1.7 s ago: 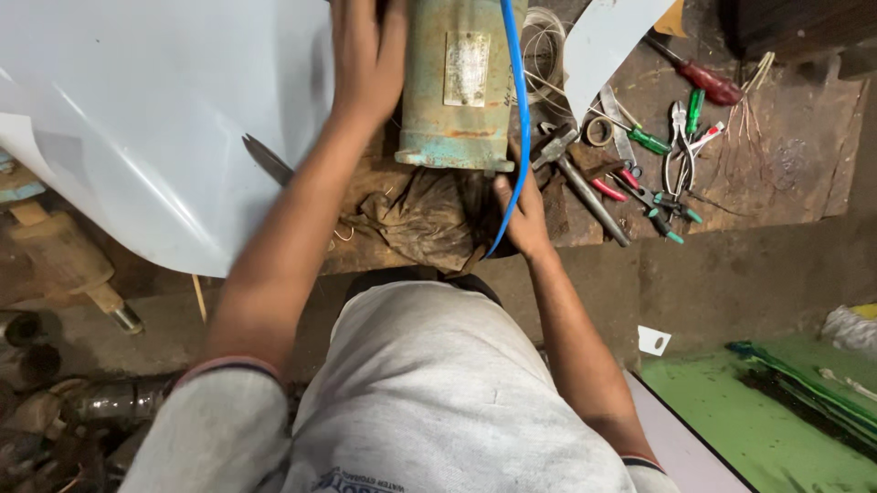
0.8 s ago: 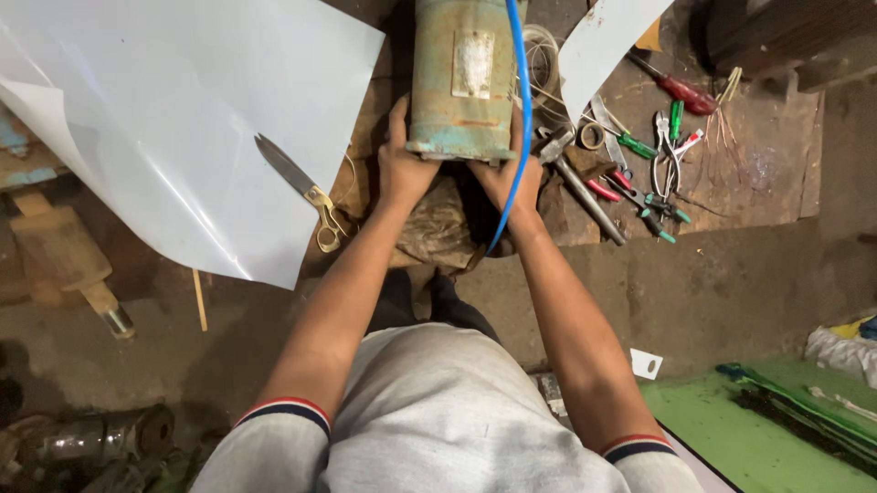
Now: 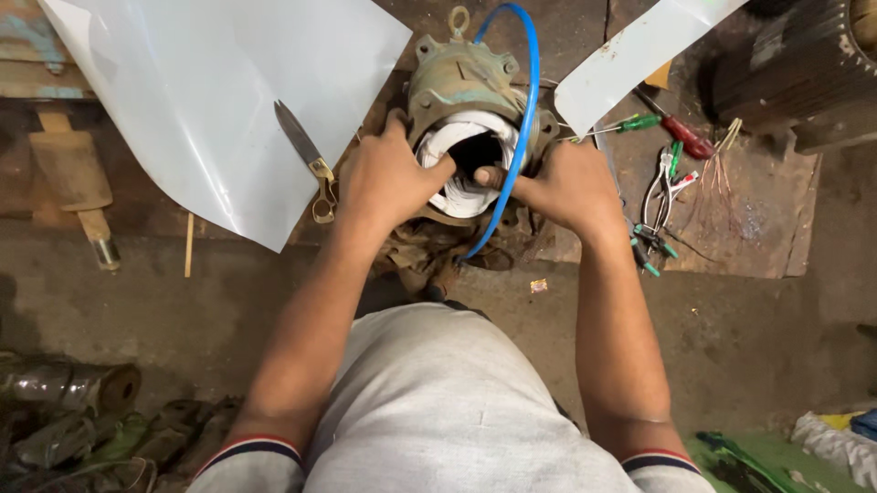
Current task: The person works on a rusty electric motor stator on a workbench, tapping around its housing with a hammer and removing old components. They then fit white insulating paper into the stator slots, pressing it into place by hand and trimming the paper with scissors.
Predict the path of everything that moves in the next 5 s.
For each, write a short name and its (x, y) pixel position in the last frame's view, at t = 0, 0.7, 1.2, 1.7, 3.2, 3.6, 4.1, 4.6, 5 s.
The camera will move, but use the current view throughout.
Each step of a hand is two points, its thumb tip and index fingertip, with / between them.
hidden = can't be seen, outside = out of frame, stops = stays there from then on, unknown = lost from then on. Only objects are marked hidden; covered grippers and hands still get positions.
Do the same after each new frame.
rusty motor stator housing: (469, 134) (448, 148) (443, 146) (448, 149) (460, 58) (442, 81) (439, 97) (462, 104) (464, 100)
blue power cable: (530, 110) (578, 100) (473, 22) stops
left hand: (449, 161)/(400, 116) (424, 163)/(380, 129) (434, 164)/(375, 116) (361, 174)/(352, 133) (394, 52)/(388, 32) (393, 22)/(415, 6) (369, 78)/(379, 60) (387, 81)/(387, 61) (413, 96)/(397, 41)
right hand: (486, 181)/(551, 186) (555, 190)/(576, 151) (511, 181)/(502, 148) (576, 195)/(575, 193) outside (529, 49)/(524, 37) (501, 26)/(480, 25) (551, 43)/(526, 36) (550, 99)/(548, 84)

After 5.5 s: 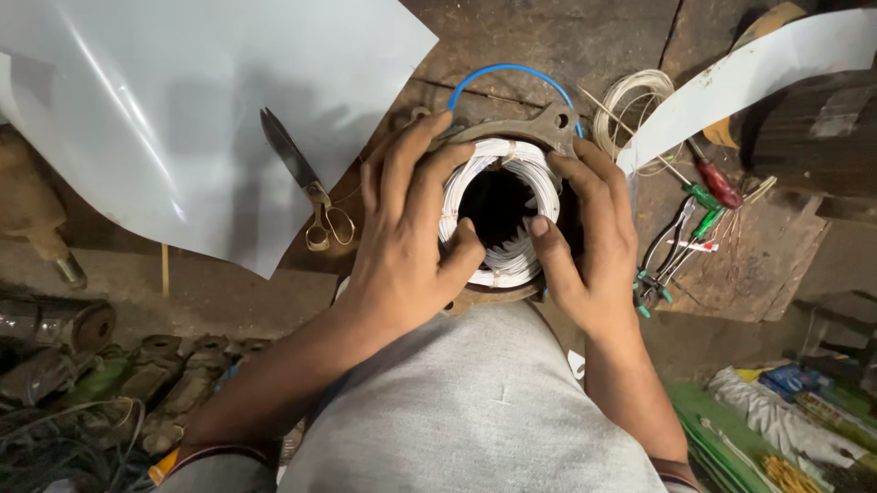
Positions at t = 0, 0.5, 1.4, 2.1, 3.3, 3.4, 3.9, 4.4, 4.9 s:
left hand: (463, 228)/(461, 145) (472, 223)/(450, 147) (457, 252)/(442, 247) (433, 247)/(456, 230) (463, 208)/(455, 162) (464, 207)/(454, 161) (464, 196)/(409, 125) (424, 279)/(378, 234) (426, 320)/(383, 282)
right hand: (541, 221)/(560, 162) (569, 231)/(580, 169) (520, 269)/(512, 247) (581, 304)/(549, 266) (530, 208)/(536, 152) (531, 204)/(536, 152) (543, 194)/(550, 153) (530, 146)/(497, 135) (596, 185)/(590, 154)

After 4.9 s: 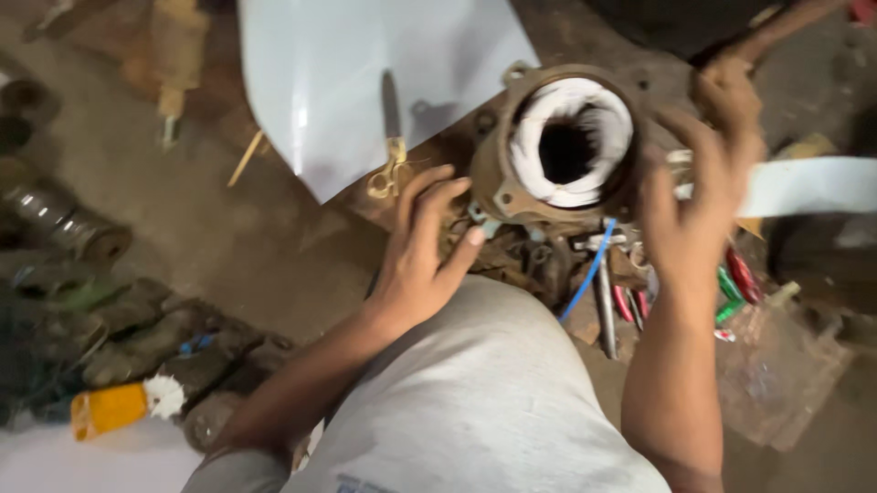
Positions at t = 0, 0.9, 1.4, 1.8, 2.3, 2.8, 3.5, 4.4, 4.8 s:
white insulating paper strip: (809, 186) (809, 186) (809, 186) (809, 186) (723, 199) (726, 272) (379, 243) (401, 88) (402, 94)
brass-handled scissors: (393, 144) (393, 144) (393, 144) (393, 144) (393, 144) (393, 144) (393, 144) (389, 190) (405, 223)
left hand: (478, 231)/(458, 180) outside outside unknown
right hand: (657, 159)/(660, 126) (600, 302)/(609, 291) (564, 304)/(573, 296) (599, 281)/(614, 275) (630, 213)/(677, 191) (725, 357)/(726, 349) (643, 337)/(635, 337) (386, 191)/(414, 183) (400, 220)/(400, 236)

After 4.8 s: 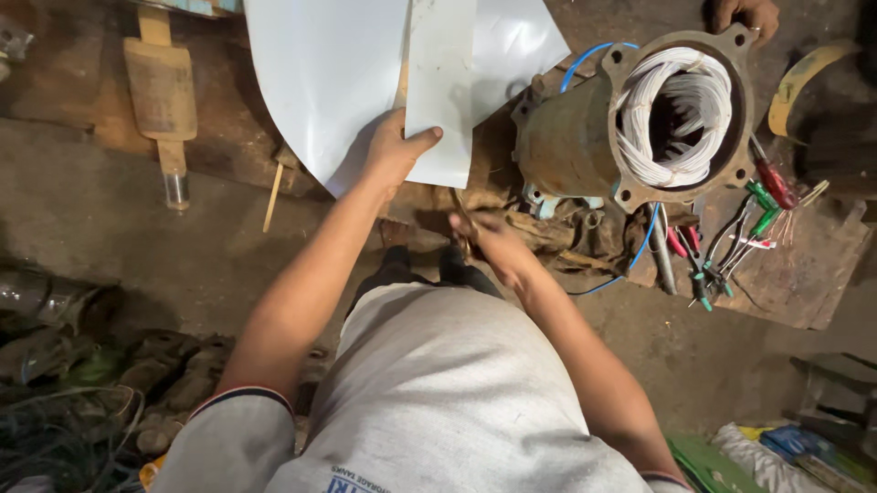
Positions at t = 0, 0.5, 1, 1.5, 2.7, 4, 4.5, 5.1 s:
white insulating paper strip: (441, 85) (437, 96) (441, 105) (445, 120) (446, 141) (437, 166) (433, 168) (429, 160)
brass-handled scissors: (462, 219) (489, 200) (481, 222) (474, 215) (473, 185) (473, 143) (474, 115) (472, 81)
left hand: (441, 130)/(436, 113) (433, 153)/(423, 132) (451, 143)/(435, 117) (457, 154)/(436, 126) (456, 196)/(446, 170) (443, 259)/(435, 228) (432, 269)/(426, 237) (423, 277)/(418, 246)
right hand: (450, 216)/(450, 230) (475, 246)/(478, 254) (483, 249)/(467, 266) (470, 247)/(464, 262) (466, 204)/(457, 228) (457, 156)/(450, 169) (460, 121)/(450, 144) (449, 66)/(442, 104)

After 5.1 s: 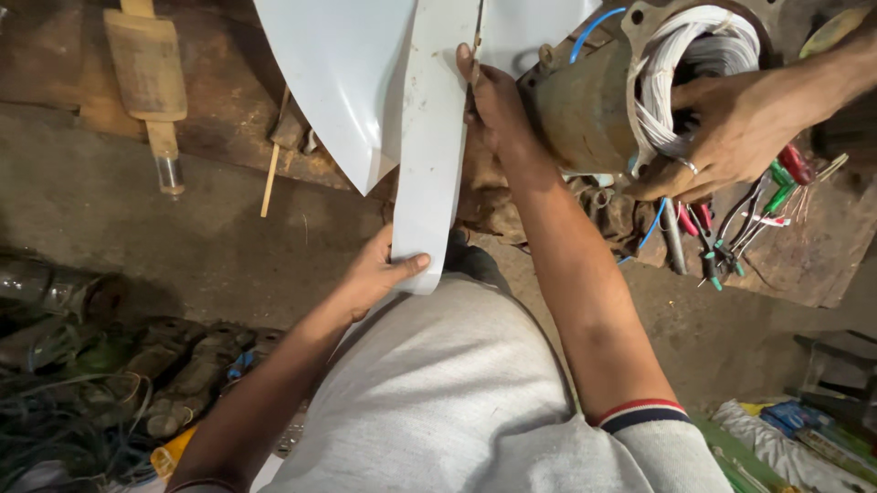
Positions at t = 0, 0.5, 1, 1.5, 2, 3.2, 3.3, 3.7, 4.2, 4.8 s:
white insulating paper strip: (433, 137) (489, 220) (683, 207) outside outside outside outside (871, 75) outside (830, 111)
brass-handled scissors: (477, 52) (534, 21) stops
left hand: (428, 260)/(422, 228) (463, 259)/(467, 229) (577, 223)/(577, 169) (831, 59)/outside outside (706, 0)/outside outside (689, 4)/outside (694, 15)/outside (691, 158)/(665, 103)
right hand: (453, 35)/(445, 77) (447, 151)/(433, 127) (694, 277)/(764, 233) (870, 127)/outside (876, 23)/outside (807, 35)/(825, 5) (817, 27)/(822, 23) (803, 45)/(808, 12) (859, 66)/(838, 32) (744, 152)/(757, 125)

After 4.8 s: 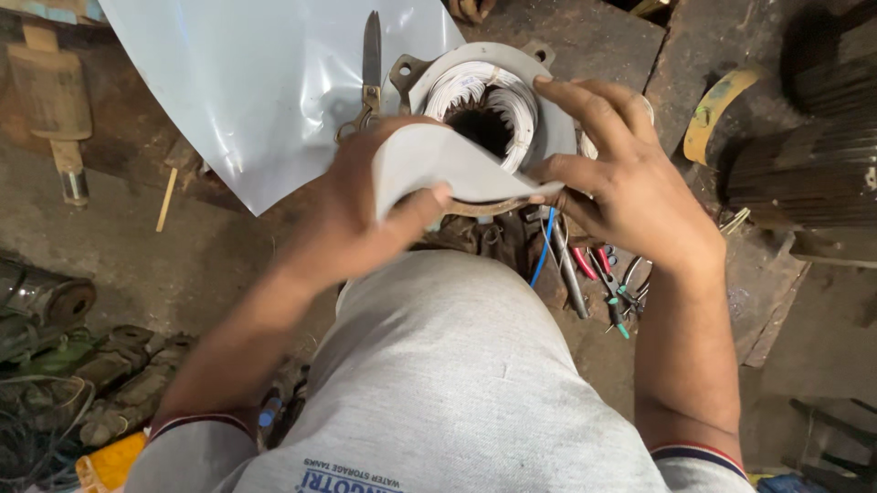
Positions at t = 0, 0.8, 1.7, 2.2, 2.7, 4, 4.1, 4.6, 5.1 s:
white insulating paper strip: (528, 164) (525, 84) (533, 78) (551, 114) stops
left hand: (454, 202)/(446, 150) (424, 101)/(424, 67) (439, 79)/outside (363, 229)/(357, 218) (418, 227)/(412, 223) (523, 197)/(553, 43) (519, 158)/(537, 29) (474, 92)/(495, 88) outside
right hand: (545, 200)/(548, 175) (446, 240)/(451, 159) (547, 149)/(558, 47) (586, 252)/(608, 233) (556, 240)/(569, 222) stops

